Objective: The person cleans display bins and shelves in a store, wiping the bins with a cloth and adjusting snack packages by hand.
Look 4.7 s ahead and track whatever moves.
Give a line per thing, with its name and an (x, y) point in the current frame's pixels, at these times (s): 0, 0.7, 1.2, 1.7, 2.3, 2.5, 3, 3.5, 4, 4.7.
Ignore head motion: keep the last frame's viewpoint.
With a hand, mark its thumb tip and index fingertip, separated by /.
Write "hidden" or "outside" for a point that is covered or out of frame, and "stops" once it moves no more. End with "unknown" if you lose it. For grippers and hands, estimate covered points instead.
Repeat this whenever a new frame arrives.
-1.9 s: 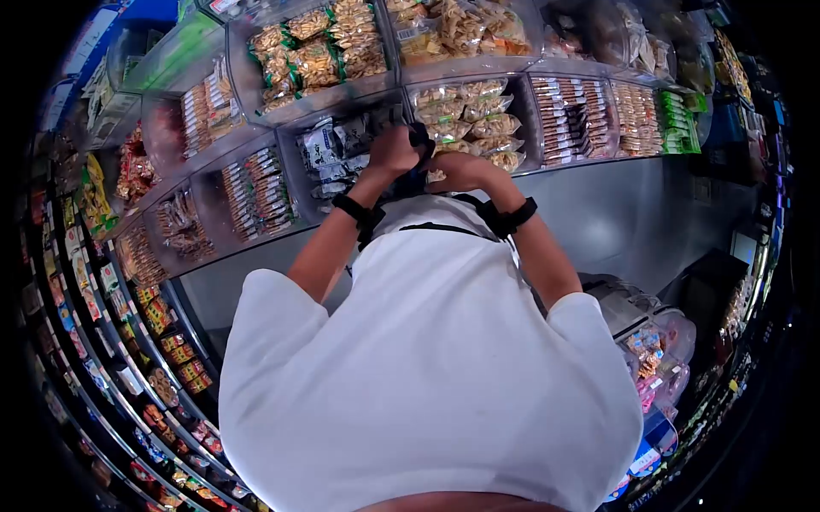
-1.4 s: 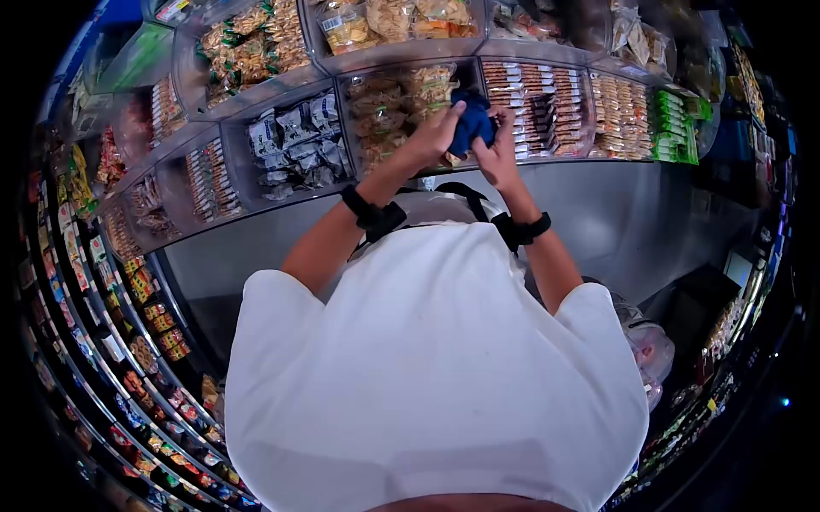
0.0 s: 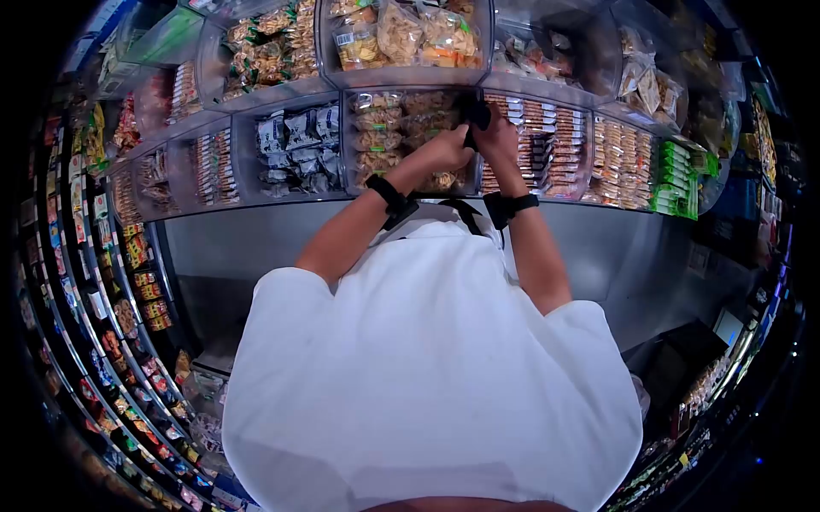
blue cleaning cloth: (475, 118) (419, 83) (353, 85) (339, 85) (427, 81) (483, 63) (491, 3) outside (515, 25) (379, 137)
left hand: (470, 153)/(467, 132) (418, 121)/(404, 85) (360, 119)/(369, 105) (349, 101)/(376, 101) (419, 89)/(431, 80) (474, 90)/(473, 74) (508, 58)/(513, 29) (506, 30)/(508, 9) (523, 78)/(530, 63) (377, 160)/(366, 131)
right hand: (471, 121)/(486, 107) (407, 94)/(434, 65) (353, 109)/(353, 70) (335, 99)/(344, 64) (423, 97)/(442, 67) (483, 73)/(501, 48) outside outside (529, 17)/(526, 19) (414, 85)/(403, 75)

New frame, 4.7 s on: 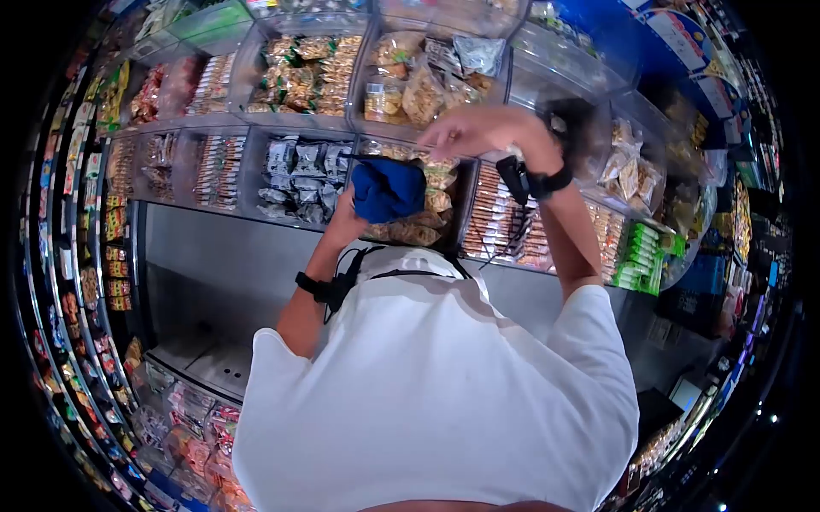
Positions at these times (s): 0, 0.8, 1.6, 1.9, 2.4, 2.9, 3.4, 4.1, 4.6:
blue cleaning cloth: (387, 188) (348, 195) (385, 222) (353, 228) (281, 235) (305, 227) (312, 234) (302, 236) (315, 230)
silver snack packet with black lettering: (478, 55) (479, 59) (432, 140) (384, 163) (265, 192) hidden hidden hidden hidden
black and white snack packet with red trim: (443, 58) (443, 58) (443, 58) (443, 58) (443, 58) (445, 58) (458, 32) (468, 69) (460, 81)
left hand: (381, 209)/(377, 180) (315, 193)/(322, 160) (413, 180)/(423, 160) (374, 181)/(386, 179) (266, 198)/(275, 205) (308, 201)/(312, 212) (317, 210)/(322, 218) (303, 207)/(296, 198) (313, 208)/(305, 199)
right hand: (434, 157)/(424, 143) (486, 80)/(490, 57) (456, 170)/(453, 160) (412, 171)/(404, 168) (453, 64)/(464, 55) (440, 58)/(461, 76) (474, 29)/(476, 15) (474, 36)/(463, 27) (454, 55)/(449, 48)

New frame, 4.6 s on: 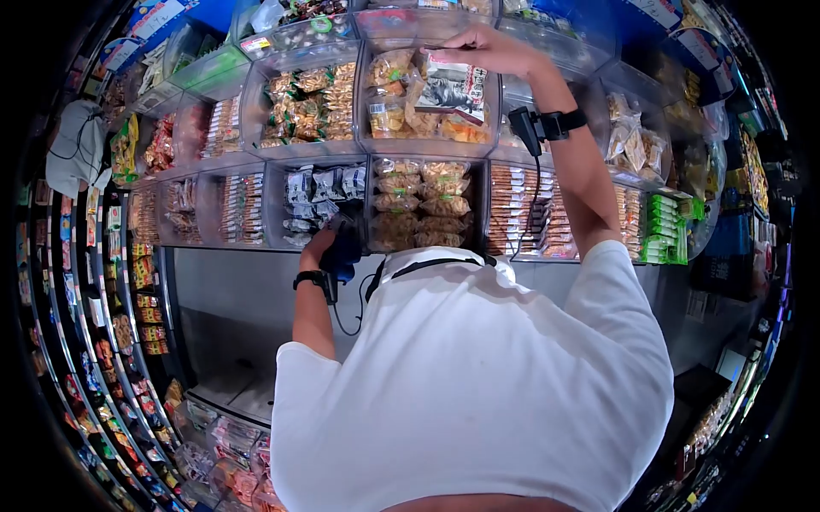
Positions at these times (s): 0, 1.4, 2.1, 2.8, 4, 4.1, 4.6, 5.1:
blue cleaning cloth: (342, 252) (414, 160) (484, 62) (488, 82) (424, 178) (378, 147) (350, 123) (358, 121)
black and white snack packet with red trim: (452, 87) (442, 66) stops
left hand: (337, 231)/(328, 224) (402, 125)/(415, 128) (365, 84)/(350, 76) (367, 89)/(344, 76) (415, 185)/(416, 152) (371, 152)/(368, 127) (354, 139)/(339, 120) (353, 143)/(352, 119)
right hand: (439, 63)/(434, 57) (407, 181)/(413, 130) (486, 69)/(494, 48) (490, 95)/(504, 77) (459, 183)/(461, 146) (471, 165)/(474, 139) (495, 162)/(500, 147) (495, 138)/(504, 124)

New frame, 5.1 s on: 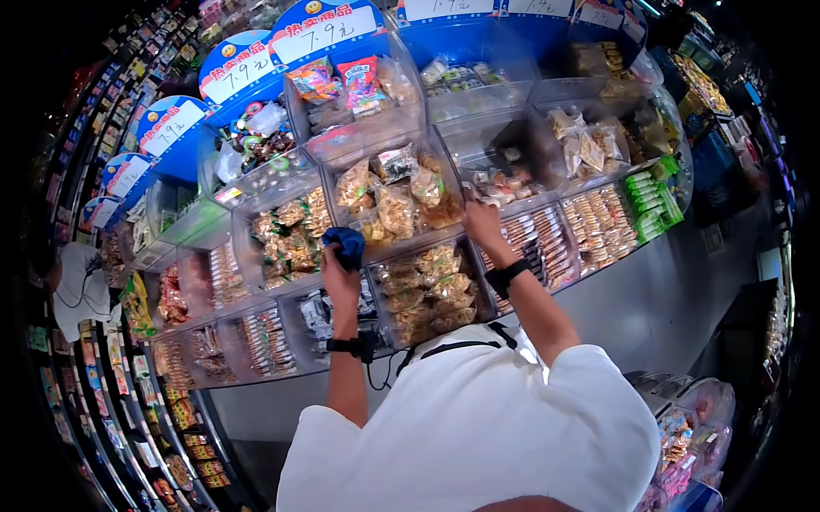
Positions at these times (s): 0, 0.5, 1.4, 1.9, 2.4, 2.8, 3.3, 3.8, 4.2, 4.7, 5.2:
blue cleaning cloth: (345, 246) (331, 204) (347, 233) (343, 218) (435, 270) (510, 191) (554, 192) (530, 202) (492, 216) (576, 266) (578, 285)
left hand: (347, 266)/(339, 246) (328, 219)/(320, 198) (355, 254)/(345, 237) (346, 237)/(333, 220) (435, 273)/(420, 268) (517, 216)/(505, 192) (558, 214)/(541, 189) (540, 232)/(519, 214) (501, 246)/(479, 233) (576, 277)/(564, 271) (582, 292)/(567, 286)
right hand: (465, 211)/(468, 194) (460, 206)/(466, 193) (458, 203)/(466, 195) (460, 208)/(462, 198) (480, 226)/(471, 205) (526, 194)/(503, 203) (559, 201)/(555, 189) (533, 205)/(530, 186) (500, 222)/(492, 198) (581, 266)/(580, 253) (584, 288)/(586, 279)

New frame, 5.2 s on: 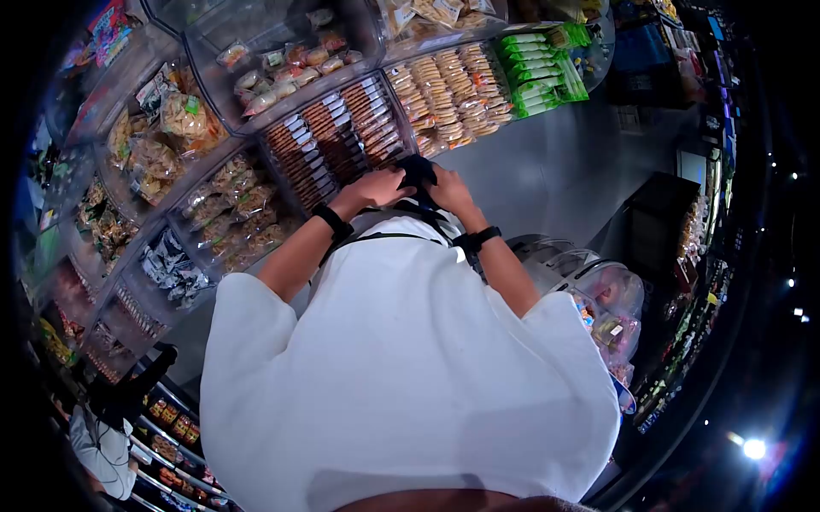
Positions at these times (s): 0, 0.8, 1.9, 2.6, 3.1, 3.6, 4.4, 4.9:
blue cleaning cloth: (415, 175) (505, 162) (506, 140) (514, 166) (508, 153) (497, 154) stops
left hand: (414, 192)/(398, 179) (476, 152)/(459, 154) (491, 137)/(483, 138) (477, 148)/(468, 137) (478, 147)/(478, 136) (478, 142)/(481, 135) (486, 141)/(488, 133) (484, 142)/(489, 133)
right hand: (424, 181)/(427, 167) (513, 165)/(509, 155) (514, 133)/(508, 127) (513, 139)/(509, 152) (501, 137)/(516, 124) (490, 136)/(514, 123) stops

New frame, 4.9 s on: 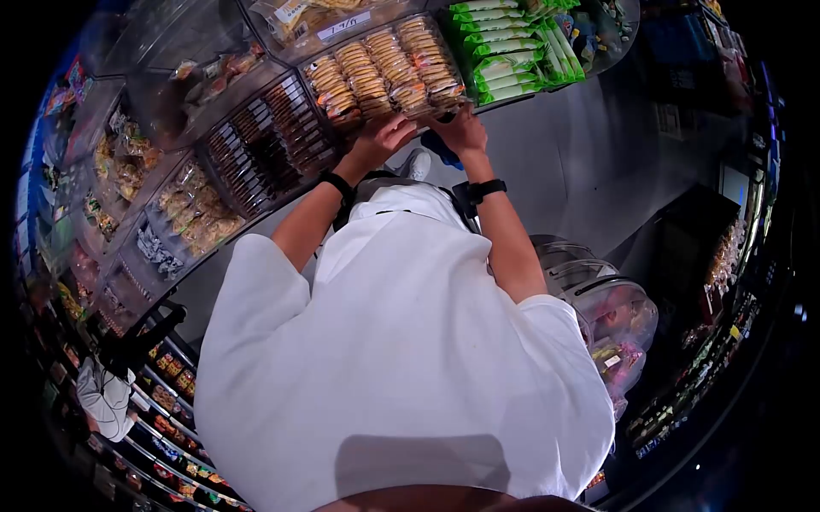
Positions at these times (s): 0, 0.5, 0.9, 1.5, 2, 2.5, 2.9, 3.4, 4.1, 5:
blue cleaning cloth: (441, 146) (440, 148) (448, 138) (448, 145) (450, 144) (457, 152) (419, 175) (418, 172) (408, 162) (449, 171)
clear-wrapped cracker pack: hidden hidden hidden hidden hidden (340, 123) (347, 123) (367, 149) (380, 131) hidden
left hand: (410, 136)/(414, 126) (408, 141)/(416, 125) (421, 132)/(430, 116) (409, 135)/(422, 121) (420, 139)/(425, 123) (347, 126)/(339, 121) (350, 133)/(348, 123) (366, 160)/(368, 145) (390, 144)/(389, 135) (381, 149)/(369, 154)
right hand: (420, 123)/(467, 108) (423, 122)/(461, 106) (440, 112)/(479, 103) (452, 109)/(471, 100) (448, 108)/(473, 98) (459, 118)/(468, 120) (399, 158)/(397, 142) (402, 155)/(393, 128) (394, 142)/(403, 129) (426, 169)/(447, 147)

